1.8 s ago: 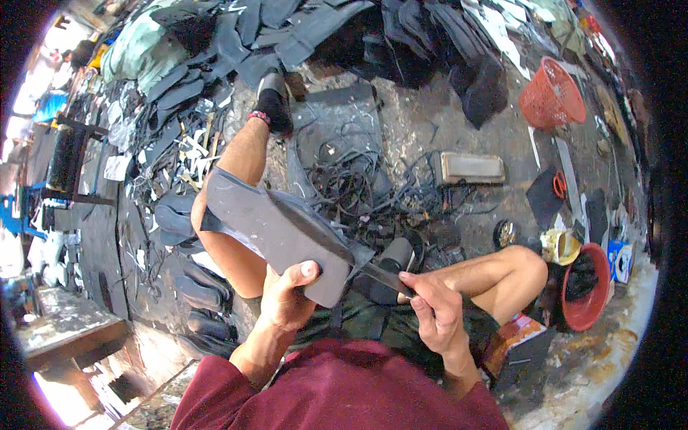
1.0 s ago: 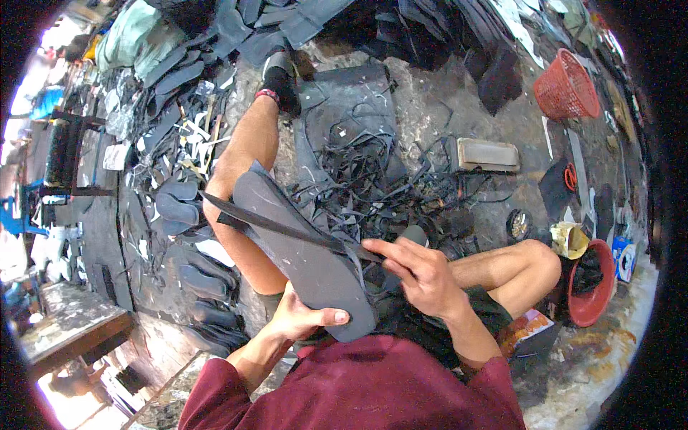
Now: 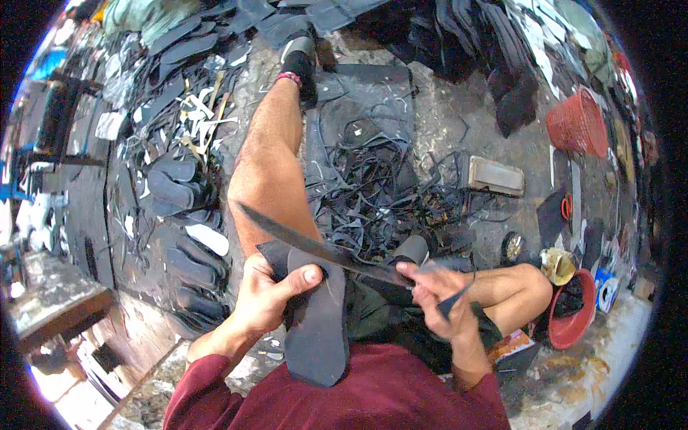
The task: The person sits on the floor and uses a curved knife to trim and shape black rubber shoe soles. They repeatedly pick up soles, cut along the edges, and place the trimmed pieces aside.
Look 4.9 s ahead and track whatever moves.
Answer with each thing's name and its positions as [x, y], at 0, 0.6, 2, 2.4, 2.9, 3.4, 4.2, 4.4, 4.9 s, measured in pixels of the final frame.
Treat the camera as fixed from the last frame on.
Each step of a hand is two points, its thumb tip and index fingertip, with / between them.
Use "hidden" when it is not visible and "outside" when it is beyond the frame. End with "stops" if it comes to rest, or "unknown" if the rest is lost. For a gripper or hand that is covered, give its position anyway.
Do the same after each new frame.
curved knife with wooden handle: [333, 254] [417, 237] [327, 189] [445, 120] [530, 130] [507, 189] [462, 31] outside [543, 82]
black rubber sole: [316, 315] [298, 162] [309, 228] [348, 241] [412, 205] [190, 306] hidden hidden hidden
left hand: [320, 269]/[320, 259] [343, 193]/[334, 169] [346, 275]/[353, 270] [319, 277]/[403, 287] [395, 283]/[382, 239] [207, 304]/[193, 312] [179, 217]/[166, 209] [222, 219]/[192, 196] [245, 207]/[214, 187]
right hand: [411, 286]/[404, 267] [442, 295]/[445, 268] [372, 247]/[369, 222] [392, 208]/[397, 171] [455, 184]/[461, 156] [476, 222]/[471, 208] [442, 57]/[464, 50] [455, 38]/[463, 21] [506, 95]/[517, 98]

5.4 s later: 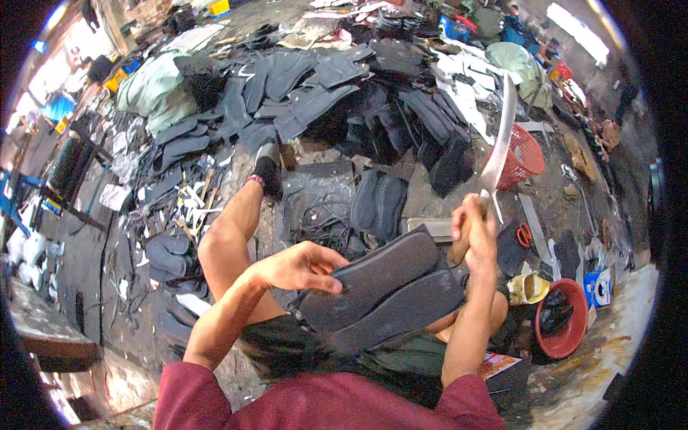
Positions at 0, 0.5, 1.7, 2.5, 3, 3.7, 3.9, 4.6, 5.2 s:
curved knife with wooden handle: [497, 161] [361, 307] [258, 217] [303, 279] [295, 303] [249, 281] [288, 256] [353, 310] [275, 224]
black rubber sole with white scuffs: [371, 277] [270, 234] [273, 267] [260, 326] [260, 326] [272, 330] [255, 317] [289, 242] [276, 270]
black rubber sole with heel block: [400, 312] [302, 200] [313, 245] [295, 265] stops
left hand: [339, 289]/[348, 267] [279, 237]/[255, 224] [283, 284]/[256, 261] [244, 264]/[256, 266] [259, 282]/[268, 281] [293, 306]/[298, 303] [225, 308]/[265, 293] [295, 247]/[288, 239] [290, 297]/[287, 271]
right hand: [464, 201]/[464, 207] [389, 342]/[387, 325] [302, 286]/[302, 266] [345, 317]/[338, 298] [340, 324]/[331, 305] [298, 266]/[283, 266] [352, 271]/[336, 276] [378, 350]/[376, 333] [312, 274]/[308, 252]

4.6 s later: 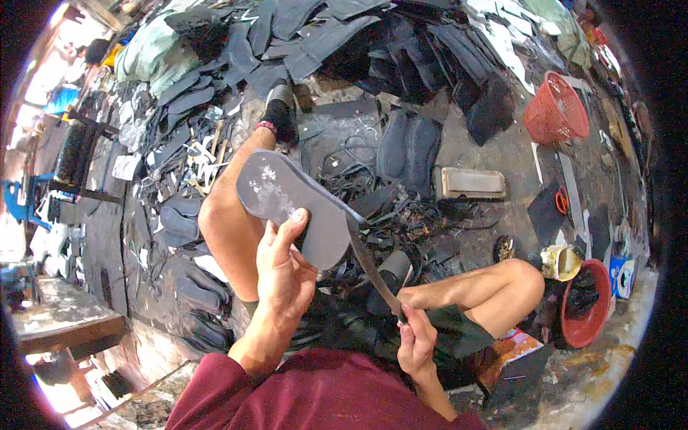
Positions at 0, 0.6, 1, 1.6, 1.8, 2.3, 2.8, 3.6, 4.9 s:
curved knife with wooden handle: [376, 279] [279, 181] [247, 164] [308, 278] [278, 263] [323, 216] [431, 180] [419, 176] hidden
black rubber sole with white scuffs: [296, 206] [286, 241] [294, 249] [303, 325] [312, 332] [333, 324] [291, 198] [317, 304] [198, 294]
left hand: [301, 214]/[295, 201] [300, 273]/[297, 238] [300, 287]/[285, 242] [274, 271]/[284, 264] [294, 279]/[298, 271] [337, 295]/[335, 263] [300, 211]/[301, 201] [334, 277]/[328, 273] [232, 229]/[226, 226]
right hand: [401, 327]/[401, 308] [326, 241]/[321, 214] [309, 208]/[305, 179] [372, 292]/[371, 249] [353, 269]/[334, 226] [353, 255]/[337, 222] [431, 272]/[425, 240] [390, 249]/[391, 221] [356, 242]/[363, 234]

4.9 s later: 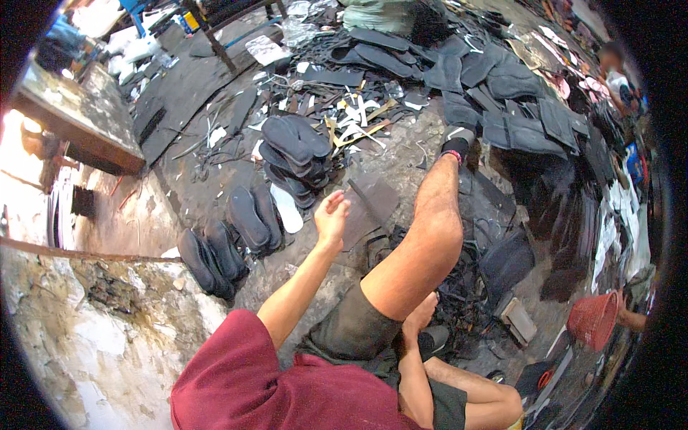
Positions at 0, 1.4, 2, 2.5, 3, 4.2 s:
curved knife with wooden handle: hidden [418, 357] [437, 266] [583, 339] [538, 331] [447, 337]
black rubber sole with heel block: hidden [385, 331] [395, 330] [478, 316] [479, 266] [454, 258]
left hand: [347, 202]/[340, 192] [429, 276]/[429, 275] [435, 295]/[433, 283] [454, 290]/[459, 257] [506, 284]/[503, 276] [484, 267]/[482, 261]
right hand: [417, 293]/[427, 292] [426, 394]/[431, 380] [468, 327]/[473, 306] [530, 331]/[538, 329] [502, 369]/[511, 350] [431, 374]/[450, 363]

